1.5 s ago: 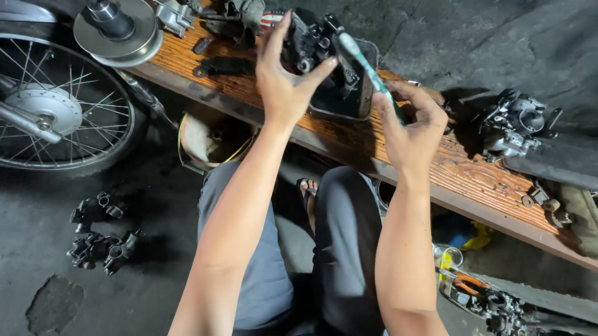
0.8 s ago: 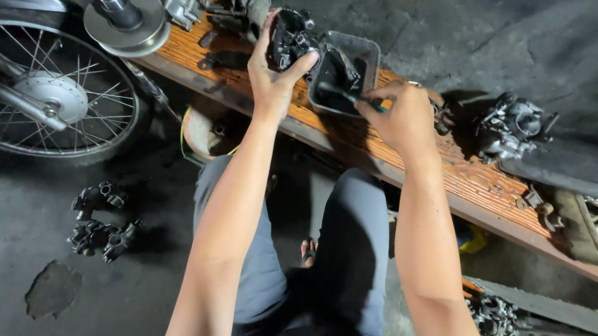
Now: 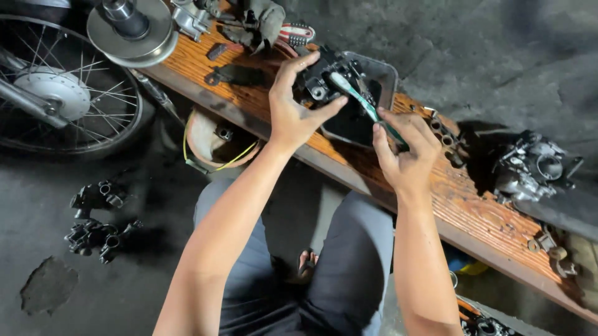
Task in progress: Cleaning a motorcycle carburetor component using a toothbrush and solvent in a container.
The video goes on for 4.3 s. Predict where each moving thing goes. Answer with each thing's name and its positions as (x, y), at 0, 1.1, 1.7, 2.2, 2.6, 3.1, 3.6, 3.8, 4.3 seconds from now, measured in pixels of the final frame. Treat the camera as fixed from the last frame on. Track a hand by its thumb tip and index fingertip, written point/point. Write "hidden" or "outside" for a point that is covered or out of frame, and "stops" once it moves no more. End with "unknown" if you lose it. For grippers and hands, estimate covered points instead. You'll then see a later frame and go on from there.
green and white toothbrush: (369, 109) (372, 100) (368, 114) (367, 112) (375, 105) (383, 114) (369, 131) (381, 123) (366, 114)
left hand: (342, 99)/(316, 57) (344, 101)/(308, 56) (342, 101)/(309, 56) (339, 102)/(309, 58) (342, 103)/(312, 59) (339, 102)/(302, 59) (337, 100)/(305, 57) (335, 101)/(308, 58) (340, 102)/(314, 58)
right hand: (377, 127)/(382, 112) (380, 126)/(388, 109) (376, 133)/(383, 119) (376, 133)/(383, 119) (381, 128)/(391, 115) (389, 134)/(400, 119) (380, 145)/(380, 127) (390, 141)/(397, 128) (373, 135)/(380, 120)

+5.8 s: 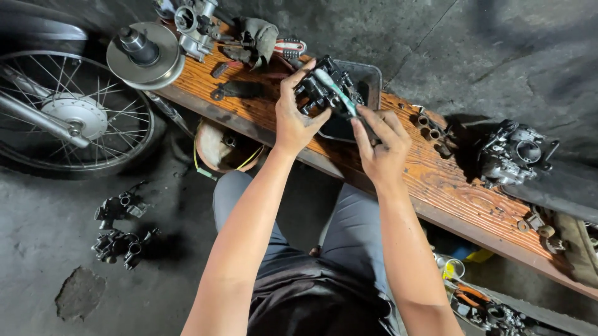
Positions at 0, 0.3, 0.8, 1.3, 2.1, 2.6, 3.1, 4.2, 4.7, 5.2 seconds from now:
green and white toothbrush: (346, 101) (348, 106) (348, 102) (381, 127) (359, 122) (358, 108) (353, 105) (379, 126) (381, 127) (374, 122)
left hand: (329, 111)/(307, 71) (329, 112)/(306, 72) (331, 112)/(309, 75) (329, 110)/(306, 76) (329, 111)/(306, 78) (328, 112)/(306, 77) (329, 113)/(309, 82) (327, 110)/(305, 72) (333, 112)/(315, 71) (335, 118)/(322, 79)
right hand: (354, 122)/(360, 108) (357, 127)/(363, 113) (357, 124)/(363, 112) (389, 142)/(396, 128) (367, 142)/(371, 128) (362, 128)/(369, 117) (360, 123)/(364, 109) (388, 143)/(394, 130) (390, 140)/(394, 127) (384, 139)/(388, 127)

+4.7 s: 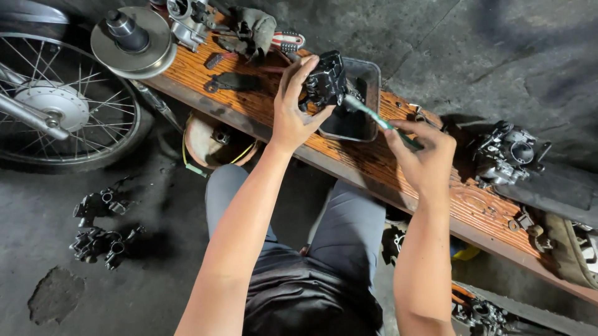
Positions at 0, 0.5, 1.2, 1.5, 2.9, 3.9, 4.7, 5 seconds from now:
black metal carburetor component: (324, 79) (326, 84) (329, 87) (326, 87) (325, 85) (324, 88) (346, 89) (347, 87)
green and white toothbrush: (381, 121) (374, 117) (371, 113) (384, 112) (383, 126) (405, 107) (388, 102) (388, 102)
left hand: (332, 106)/(316, 62) (333, 111)/(324, 70) (332, 112)/(330, 72) (330, 111)/(329, 71) (334, 107)/(322, 64) (340, 108)/(327, 65) (349, 111)/(364, 63) (347, 108)/(364, 64)
right hand: (390, 135)/(394, 122) (384, 133)/(388, 122) (386, 129)/(390, 118) (394, 128)/(401, 117) (394, 136)/(398, 124) (411, 124)/(418, 111) (396, 124)/(402, 112) (396, 125)/(402, 111)

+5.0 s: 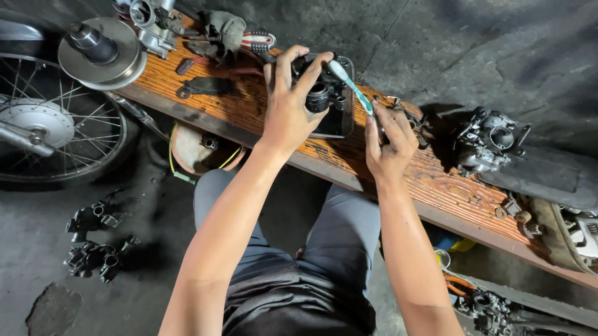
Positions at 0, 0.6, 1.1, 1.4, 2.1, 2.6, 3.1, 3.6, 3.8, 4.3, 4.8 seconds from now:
black metal carburetor component: (318, 84) (314, 84) (312, 82) (303, 79) (291, 75) (288, 76) (300, 88) (304, 93) (309, 94) (307, 96) (312, 98)
green and white toothbrush: (360, 95) (365, 89) (369, 95) (368, 97) (348, 106) (345, 116) (363, 100) (346, 97) (337, 99) (347, 99) (358, 105)
left hand: (322, 105)/(331, 59) (315, 100)/(330, 63) (302, 106)/(330, 63) (313, 101)/(318, 59) (308, 100)/(245, 38) (306, 101)/(263, 51) (314, 113)/(281, 55) (318, 121)/(293, 61) (320, 124)/(297, 63) stops
right hand: (371, 118)/(375, 103) (377, 113)/(382, 98) (378, 114)/(384, 102) (376, 114)/(381, 104) (362, 120)/(368, 110) (359, 124)/(361, 111) (378, 111)/(382, 98) (363, 109)/(365, 94) (355, 110)/(355, 98) (364, 112)/(368, 97) (373, 116)/(375, 100)

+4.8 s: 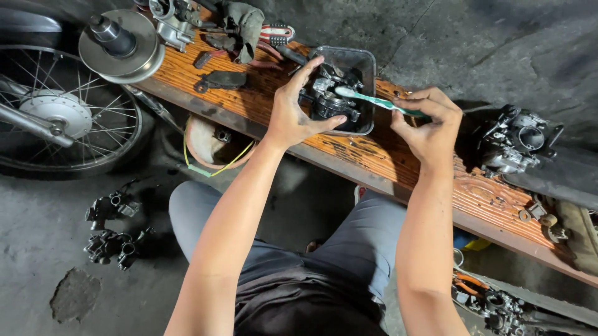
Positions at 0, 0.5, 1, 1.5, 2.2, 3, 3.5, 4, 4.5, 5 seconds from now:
black metal carburetor component: (333, 94) (330, 97) (329, 93) (331, 93) (332, 93) (319, 77) stops
green and white toothbrush: (379, 103) (369, 100) (380, 105) (386, 101) (372, 98) (389, 103) (369, 115) (380, 87) (378, 81) (385, 95)
left hand: (341, 121)/(323, 60) (346, 123)/(324, 62) (342, 119)/(323, 59) (342, 119)/(323, 60) (343, 120)/(322, 60) (333, 102)/(299, 51) (333, 102)/(301, 56) (337, 98)/(312, 58) (338, 102)/(312, 62) (332, 102)/(309, 56)
right hand: (395, 115)/(399, 98) (387, 107)/(387, 101) (396, 117)/(398, 105) (403, 110)/(412, 108) (388, 109)/(395, 96) (399, 112)/(405, 98) (382, 124)/(384, 107) (394, 103)/(395, 95) (388, 95)/(387, 87) (396, 110)/(402, 97)

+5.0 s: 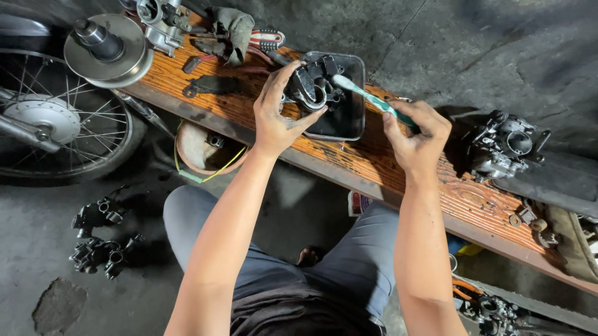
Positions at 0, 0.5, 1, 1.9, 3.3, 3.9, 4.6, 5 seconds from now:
black metal carburetor component: (313, 85) (314, 85) (313, 85) (305, 80) (293, 68) (304, 62) (308, 68) (310, 75)
green and white toothbrush: (376, 102) (367, 90) (347, 102) (380, 112) (350, 117) (355, 115) stops
left hand: (323, 109)/(299, 64) (327, 111)/(298, 67) (328, 113)/(300, 68) (317, 105)/(281, 70) (290, 78)/(284, 42) (288, 59)/(299, 40) (302, 63)/(303, 61) (335, 94)/(313, 57)
right hand: (386, 116)/(392, 103) (376, 108)/(380, 96) (360, 121)/(361, 108) (388, 122)/(395, 116) (366, 126)/(373, 111) (369, 126)/(376, 110) (363, 117)/(371, 107) (366, 122)/(372, 113)

